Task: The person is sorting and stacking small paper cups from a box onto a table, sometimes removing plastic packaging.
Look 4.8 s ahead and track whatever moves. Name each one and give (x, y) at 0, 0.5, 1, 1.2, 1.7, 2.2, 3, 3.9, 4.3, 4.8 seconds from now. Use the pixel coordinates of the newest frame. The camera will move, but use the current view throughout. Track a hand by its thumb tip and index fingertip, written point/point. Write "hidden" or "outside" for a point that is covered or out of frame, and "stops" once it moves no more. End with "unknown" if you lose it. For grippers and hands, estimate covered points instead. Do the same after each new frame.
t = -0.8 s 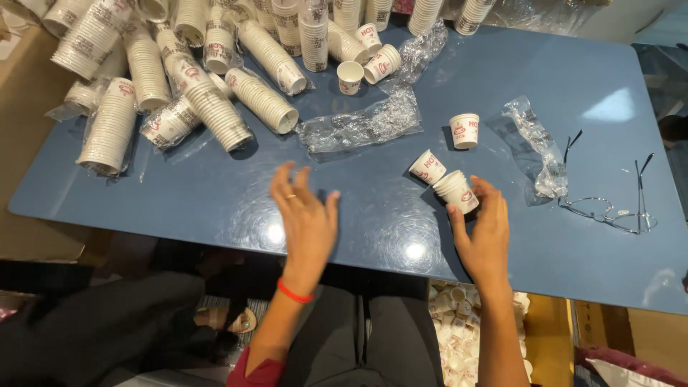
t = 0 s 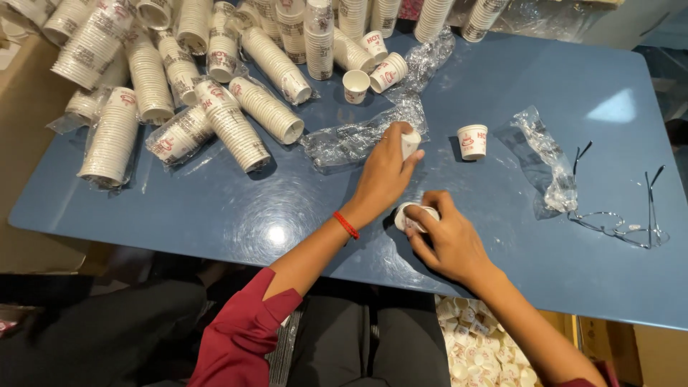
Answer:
short stack of paper cups: (415, 217) (411, 174) (407, 184) (406, 205) (405, 188) (404, 194) (395, 192) (400, 190) (382, 205) (397, 211)
white paper cup with red print: (410, 143) (415, 156) (411, 178) (410, 200) hidden hidden hidden hidden hidden hidden
white paper cup with red print: (472, 142) (472, 142) (472, 142) (462, 126) (432, 170) (412, 184) (401, 185) hidden hidden hidden
white paper cup with red print: (356, 86) (356, 86) (356, 86) (356, 86) (356, 86) (356, 86) (409, 130) (401, 178) (382, 199) hidden
few nested paper cups: (388, 72) (388, 72) (388, 72) (388, 72) (388, 72) (388, 72) (388, 72) (388, 72) (388, 72) (371, 77)
left hand: (420, 158)/(413, 134) (431, 163)/(418, 136) (422, 200)/(416, 175) (421, 225)/(412, 194) (423, 209)/(412, 159) (376, 154)/(391, 114) (422, 128)/(417, 109) (424, 197)/(413, 164) (402, 215)/(385, 187) (410, 227)/(395, 193)
right hand: (411, 231)/(410, 207) (401, 190)/(417, 149) (438, 170)/(432, 142) (439, 153)/(446, 132) (425, 175)/(423, 160) (398, 202)/(401, 171) (391, 217)/(392, 184) (404, 212)/(395, 182) (414, 140)/(412, 126) (368, 86)/(365, 68)

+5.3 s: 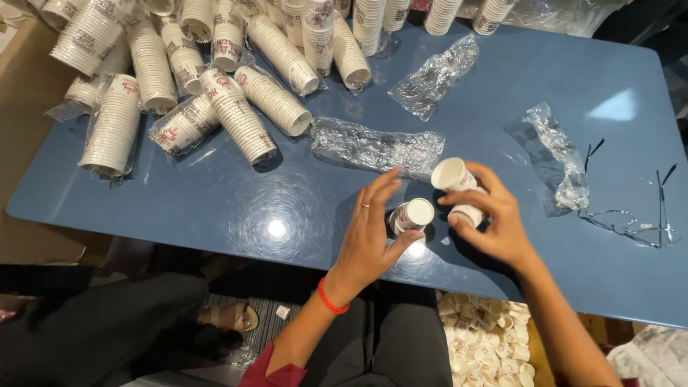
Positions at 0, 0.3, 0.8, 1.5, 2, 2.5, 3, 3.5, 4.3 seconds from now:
short stack of paper cups: (410, 217) (412, 226) (417, 226) (428, 226) (421, 231) (421, 231) (421, 231) (421, 231) (434, 260)
few nested paper cups: (468, 212) (474, 229) (491, 288) (465, 252) (468, 255) (455, 247) (463, 240) (498, 240) (450, 255)
white paper cup with red print: (454, 176) (471, 189) (461, 246) (386, 364) (395, 354) (403, 346) (395, 278) (412, 230) hidden
left hand: (429, 239)/(404, 183) (441, 240)/(449, 206) (429, 239)/(425, 188) (431, 246)/(424, 201) (393, 374)/(403, 351) (401, 365)/(410, 341) (413, 295)/(388, 262) (420, 248)/(390, 212) (445, 270)/(423, 225)
right hand: (448, 222)/(443, 202) (449, 232)/(452, 200) (471, 292)/(464, 243) (483, 245)/(455, 215) (493, 251)/(455, 225) (465, 249)/(479, 209) (453, 246)/(462, 213) (475, 249)/(502, 212) (423, 265)/(444, 243)

